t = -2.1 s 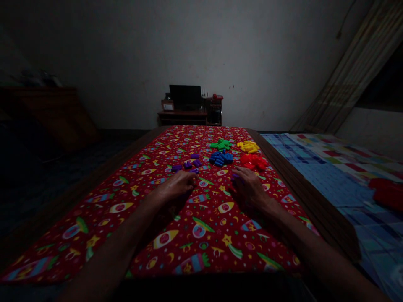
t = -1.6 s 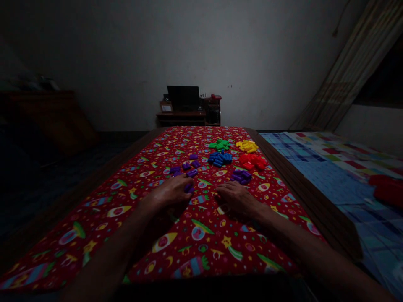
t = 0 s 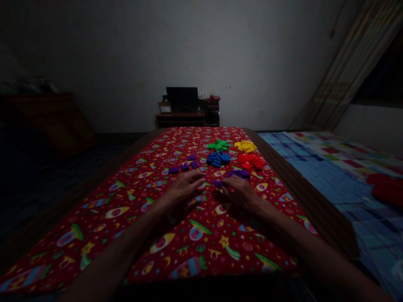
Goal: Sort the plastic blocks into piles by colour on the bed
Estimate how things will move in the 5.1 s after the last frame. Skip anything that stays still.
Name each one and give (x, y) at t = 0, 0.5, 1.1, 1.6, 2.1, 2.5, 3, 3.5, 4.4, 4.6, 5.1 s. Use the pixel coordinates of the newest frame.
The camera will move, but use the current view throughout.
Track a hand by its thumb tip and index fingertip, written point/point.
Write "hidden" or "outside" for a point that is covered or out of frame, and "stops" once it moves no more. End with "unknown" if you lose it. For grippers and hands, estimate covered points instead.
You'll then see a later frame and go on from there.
purple plastic block: (174, 170) (174, 170) (174, 170) (174, 170) (174, 170) (191, 175) (213, 181) hidden hidden hidden hidden
purple plastic block: (190, 174) (190, 174) hidden hidden (218, 185) hidden hidden hidden hidden hidden hidden
purple plastic block: (195, 165) (195, 165) (195, 165) (195, 165) (195, 165) (195, 165) (195, 165) (195, 165) (206, 172) (217, 178) (224, 178)
left hand: (204, 179)/(205, 178) (188, 182)/(189, 174) (205, 181)/(207, 174) (190, 177)/(194, 171) (219, 188)/(217, 181) (182, 173)/(184, 167) (215, 186)/(212, 172) (222, 191)/(221, 177) (204, 174)/(207, 170) (216, 179)/(219, 175) (223, 181)/(225, 178)
right hand: (223, 187)/(220, 187) (239, 177)/(238, 179) (235, 176)/(231, 175) (244, 172)/(242, 174) (223, 190)/(217, 183) (244, 175)/(240, 178) (222, 192)/(215, 182) (224, 191)/(219, 187) (246, 169)/(245, 174) (245, 170)/(243, 175) (228, 185)/(222, 178)

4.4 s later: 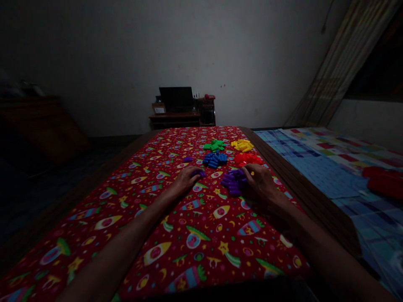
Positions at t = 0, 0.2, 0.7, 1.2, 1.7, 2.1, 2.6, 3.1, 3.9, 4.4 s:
purple plastic block: (188, 159) (188, 159) (188, 159) (188, 159) (188, 159) (188, 159) (188, 159) (188, 159) (190, 157) (201, 158)
purple plastic block: hidden hidden hidden (206, 181) (229, 182) hidden hidden hidden hidden hidden
purple plastic block: (202, 174) (214, 180) (221, 180) hidden hidden hidden hidden hidden hidden hidden
left hand: (201, 175)/(203, 172) (213, 180)/(216, 177) (220, 183)/(222, 179) (215, 182)/(212, 173) (224, 183)/(221, 171) (225, 186)/(222, 171) (238, 194)/(235, 167) (233, 193)/(233, 167) (197, 157)/(198, 150) (205, 161)/(205, 156)
right hand: (243, 169)/(242, 174) (242, 170)/(241, 175) (225, 187)/(219, 180) (235, 177)/(230, 176) (229, 185)/(222, 178) (234, 172)/(229, 171) (247, 166)/(244, 176) (231, 172)/(225, 170) (250, 160)/(240, 163) (206, 242)/(215, 238)

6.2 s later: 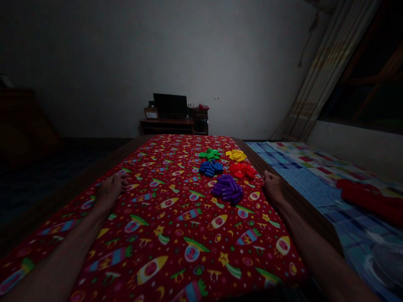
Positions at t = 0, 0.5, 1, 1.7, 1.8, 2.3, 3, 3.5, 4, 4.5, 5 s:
pile of red blocks: (242, 171) (242, 171) (242, 171) (242, 171) (242, 171) (242, 171) (242, 171) (242, 171) (242, 171) (238, 168) (202, 172)
right hand: (265, 170)/(267, 181) (262, 172)/(263, 182) (260, 172)/(262, 182) (260, 172)/(261, 183) (260, 172)/(261, 183) (260, 171)/(262, 183) (260, 173)/(261, 184) (259, 173)/(261, 184) (263, 170)/(260, 180) (243, 154)/(237, 162) (218, 145)/(214, 151)

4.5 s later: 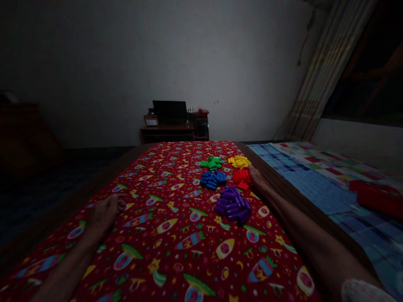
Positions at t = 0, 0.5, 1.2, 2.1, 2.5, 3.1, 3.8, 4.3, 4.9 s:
pile of purple blocks: (233, 205) (233, 205) (217, 201) (183, 194) (166, 202) (159, 217) (156, 213) hidden hidden
pile of red blocks: (242, 178) (204, 185) (204, 185) (189, 182) (184, 184) hidden hidden hidden hidden
pile of blue blocks: (213, 180) (213, 180) (213, 180) (173, 187) (153, 192) hidden hidden hidden hidden
pile of yellow blocks: (239, 162) (239, 162) (232, 163) (200, 173) (194, 172) (175, 177) (145, 186) (151, 191) hidden
pile of green blocks: (212, 164) (212, 164) (212, 164) (188, 165) (172, 172) (164, 174) (151, 176) stops
left hand: (119, 195)/(126, 200) (119, 195)/(126, 199) (249, 219)/(248, 213) (179, 195)/(183, 185) (220, 196)/(219, 191) (169, 195)/(172, 186) (155, 219)/(152, 192) (144, 218)/(133, 190) (121, 187)/(118, 179)
right hand: (248, 162)/(241, 170) (220, 154)/(215, 159) (230, 148)/(230, 157) (203, 149)/(203, 157) (184, 158)/(189, 164) unknown

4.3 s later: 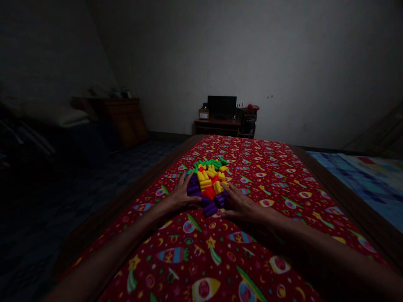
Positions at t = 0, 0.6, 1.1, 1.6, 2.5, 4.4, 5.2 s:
left hand: (201, 198)/(194, 172) (188, 167)/(185, 160) (200, 162)/(200, 158) (194, 175)/(196, 170) (204, 188)/(205, 171) (182, 156)/(189, 158) (182, 158)/(186, 156)
right hand: (223, 216)/(220, 184) (214, 159)/(212, 153) (203, 158)/(200, 159) unknown

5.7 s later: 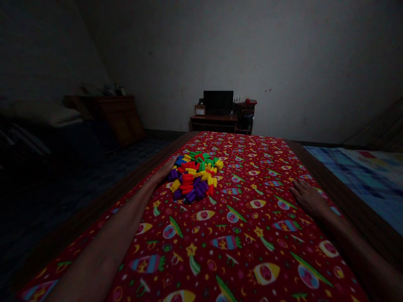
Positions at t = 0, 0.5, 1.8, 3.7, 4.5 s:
left hand: (177, 156)/(181, 156) (189, 154)/(190, 156) (192, 193)/(191, 175) (203, 162)/(204, 157) (184, 174)/(186, 166)
right hand: (294, 194)/(288, 189) (293, 193)/(288, 189) (290, 190)/(288, 182) (291, 191)/(287, 186) (291, 187)/(290, 178)

